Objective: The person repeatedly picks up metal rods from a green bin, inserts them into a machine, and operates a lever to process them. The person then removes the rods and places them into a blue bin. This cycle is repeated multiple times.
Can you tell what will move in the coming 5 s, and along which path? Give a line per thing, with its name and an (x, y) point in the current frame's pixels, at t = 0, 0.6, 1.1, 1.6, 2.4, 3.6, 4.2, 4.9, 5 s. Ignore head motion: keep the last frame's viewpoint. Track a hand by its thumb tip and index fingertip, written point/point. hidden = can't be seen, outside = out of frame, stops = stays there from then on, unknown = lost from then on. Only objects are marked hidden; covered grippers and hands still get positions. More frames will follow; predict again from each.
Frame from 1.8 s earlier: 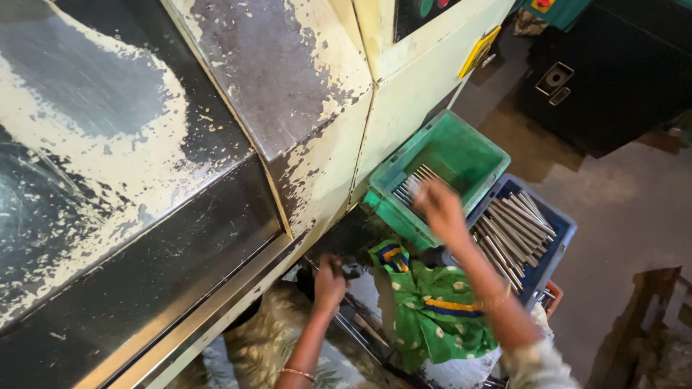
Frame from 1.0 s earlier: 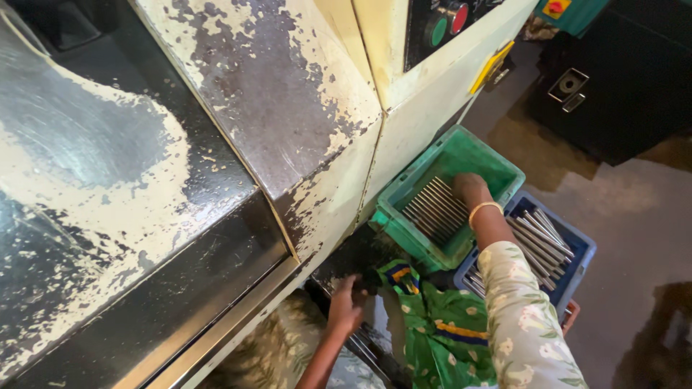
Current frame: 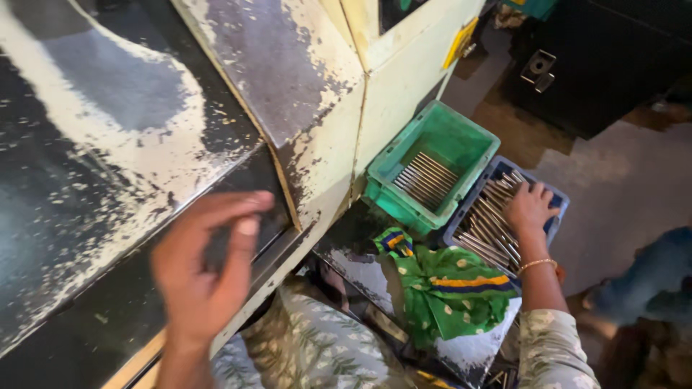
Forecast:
plain steel rod: hidden (465, 175) (377, 188) (351, 216) (402, 165) (400, 151) (393, 156) stops
left hand: (247, 215)/(250, 206) (67, 16)/outside (85, 4)/outside (75, 6)/outside outside (105, 16)/outside (131, 18)/(133, 18) unknown
right hand: (510, 200)/(523, 185) (480, 174)/(471, 169) (392, 182)/(381, 181) (348, 219)/(352, 196) (384, 162)/(381, 146) (396, 146)/(384, 157) (389, 151)/(376, 163) stops

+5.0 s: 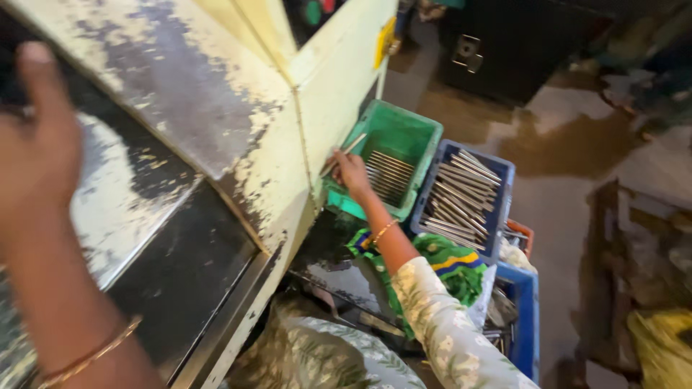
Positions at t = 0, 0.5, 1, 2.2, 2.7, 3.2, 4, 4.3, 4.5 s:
plain steel rod: (343, 155) (341, 149) (344, 146) (338, 151) (340, 148) (364, 150) (219, 33) (198, 35) (185, 41)
left hand: (55, 83)/(20, 63) outside outside outside outside outside outside outside outside
right hand: (337, 151)/(329, 164) (336, 144)/(328, 157) (337, 142)/(332, 156) (331, 145)/(335, 162) (333, 144)/(337, 160) (359, 139)/(352, 151) (218, 16)/(202, 31) (169, 15)/(174, 27) (150, 20)/(157, 33)

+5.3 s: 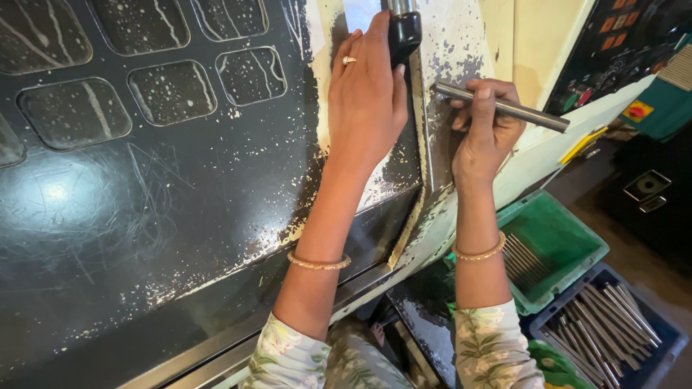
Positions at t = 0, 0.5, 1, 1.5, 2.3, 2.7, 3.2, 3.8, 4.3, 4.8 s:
plain steel rod: (502, 106) (500, 106) (504, 106) (504, 105) (518, 105) stops
left hand: (395, 67)/(381, 13) (398, 66)/(384, 10) (398, 68)/(382, 12) (400, 68)/(382, 10) (436, 79)/(380, 10) (427, 78)/(384, 8) (429, 66)/(382, 7) (431, 74)/(385, 10) (424, 70)/(385, 11) (433, 79)/(384, 12)
right hand: (485, 88)/(474, 89) (485, 87)/(475, 87) (491, 84)/(479, 87) (492, 84)/(479, 87) (514, 87)/(497, 88) stops

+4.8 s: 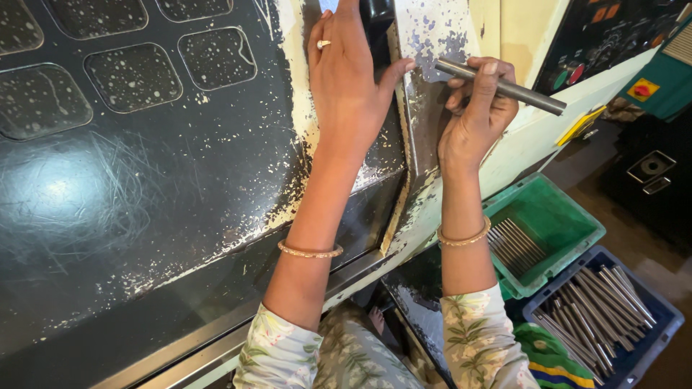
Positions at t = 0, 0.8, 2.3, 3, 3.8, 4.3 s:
left hand: (411, 59)/outside (414, 62)/outside (411, 50)/outside (382, 32)/outside (409, 77)/outside (383, 51)/outside

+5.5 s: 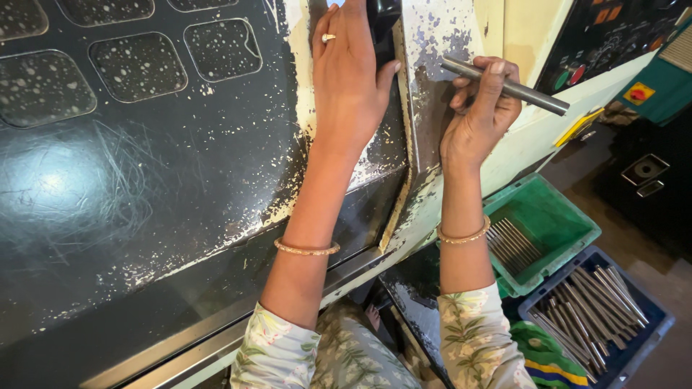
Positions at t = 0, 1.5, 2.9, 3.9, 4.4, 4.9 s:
right hand: (501, 65)/(482, 68) (503, 66)/(484, 68) (504, 65)/(484, 66) (502, 68)/(483, 71) (497, 77)/(480, 79) (491, 75)/(477, 80)

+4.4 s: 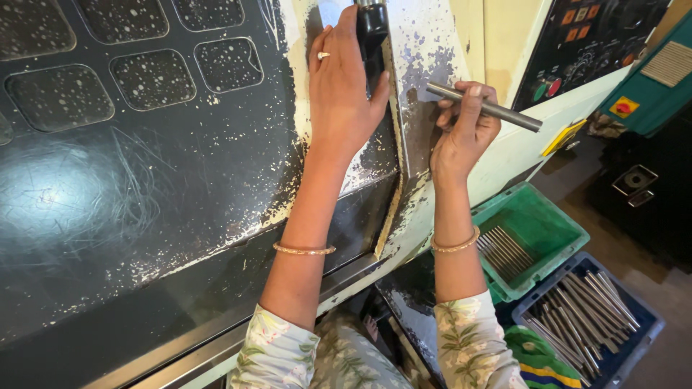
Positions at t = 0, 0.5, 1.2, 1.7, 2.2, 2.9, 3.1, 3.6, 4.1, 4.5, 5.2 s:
plain steel rod: (483, 106) (483, 105) (480, 107) (479, 108) (482, 108) (485, 111) (486, 112) (483, 110) (480, 108) (485, 103) (360, 131)
black sliding machine door with windows and handle: (195, 188) (195, 188) (195, 188) (195, 188) (195, 188) (207, 184) (206, 187) (205, 188) (200, 188) (195, 193) (151, 195)
left hand: (383, 73)/(352, 5) (390, 71)/(350, 6) (386, 68)/(356, 6) (386, 69)/(351, 7) (409, 31)/(354, 16) outside outside outside outside outside (286, 26)/outside
right hand: (479, 89)/(464, 92) (474, 87)/(461, 92) (471, 87)/(457, 94) (469, 89)/(456, 97) (469, 88)/(455, 95) (473, 93)/(461, 99) (475, 92)/(462, 99) (474, 90)/(459, 97) (472, 89)/(458, 95) (477, 86)/(460, 92) (337, 125)/(337, 123)

